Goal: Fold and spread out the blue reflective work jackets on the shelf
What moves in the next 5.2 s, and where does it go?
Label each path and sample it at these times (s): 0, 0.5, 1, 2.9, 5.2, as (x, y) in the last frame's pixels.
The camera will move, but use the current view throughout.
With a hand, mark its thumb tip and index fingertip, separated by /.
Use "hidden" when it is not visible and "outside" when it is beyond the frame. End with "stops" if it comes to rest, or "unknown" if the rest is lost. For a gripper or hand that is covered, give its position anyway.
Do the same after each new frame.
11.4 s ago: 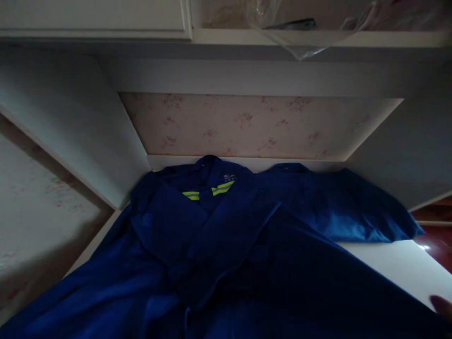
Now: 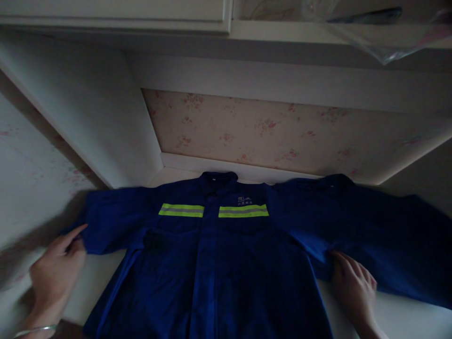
blue reflective work jacket: (210, 254) (212, 255) (211, 258) (208, 257) (212, 269)
left hand: (79, 237)/(87, 228) (177, 273)/(186, 276) (169, 234)/(170, 229) (261, 286)/(259, 258) unknown
right hand: (336, 264)/(332, 252) (297, 266)/(296, 255) (260, 224)/(269, 214) outside unknown

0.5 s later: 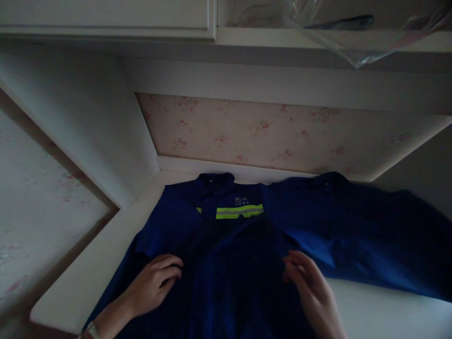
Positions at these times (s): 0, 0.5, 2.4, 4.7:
blue reflective work jacket: (210, 256) (209, 259) (206, 259) (210, 271)
left hand: (174, 276)/(183, 279) (166, 237)/(167, 231) (258, 286)/(256, 258) unknown
right hand: (292, 264)/(292, 253) (256, 223)/(265, 214) outside unknown

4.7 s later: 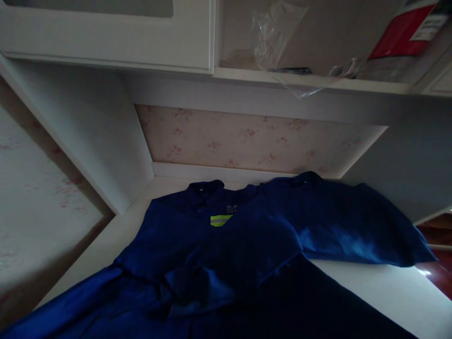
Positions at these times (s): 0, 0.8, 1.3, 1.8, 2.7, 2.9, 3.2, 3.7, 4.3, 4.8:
blue reflective work jacket: (208, 268) (203, 241) (202, 238) (282, 218) (319, 212) stops

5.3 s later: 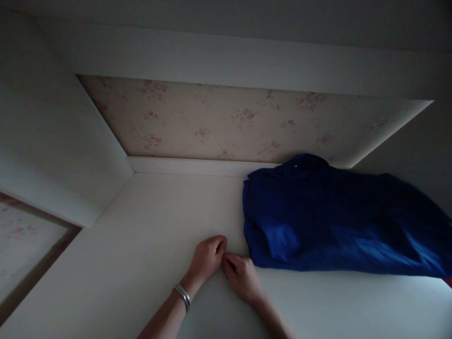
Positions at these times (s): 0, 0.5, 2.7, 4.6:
blue reflective work jacket: (336, 218) (336, 218) (292, 251) (164, 272)
left hand: (225, 242)/(228, 245) (224, 242)/(228, 246) (218, 227)/(222, 219) (171, 272)/(167, 249)
right hand: (225, 262)/(222, 270) (225, 260)/(222, 269) (326, 215)/(328, 205) unknown

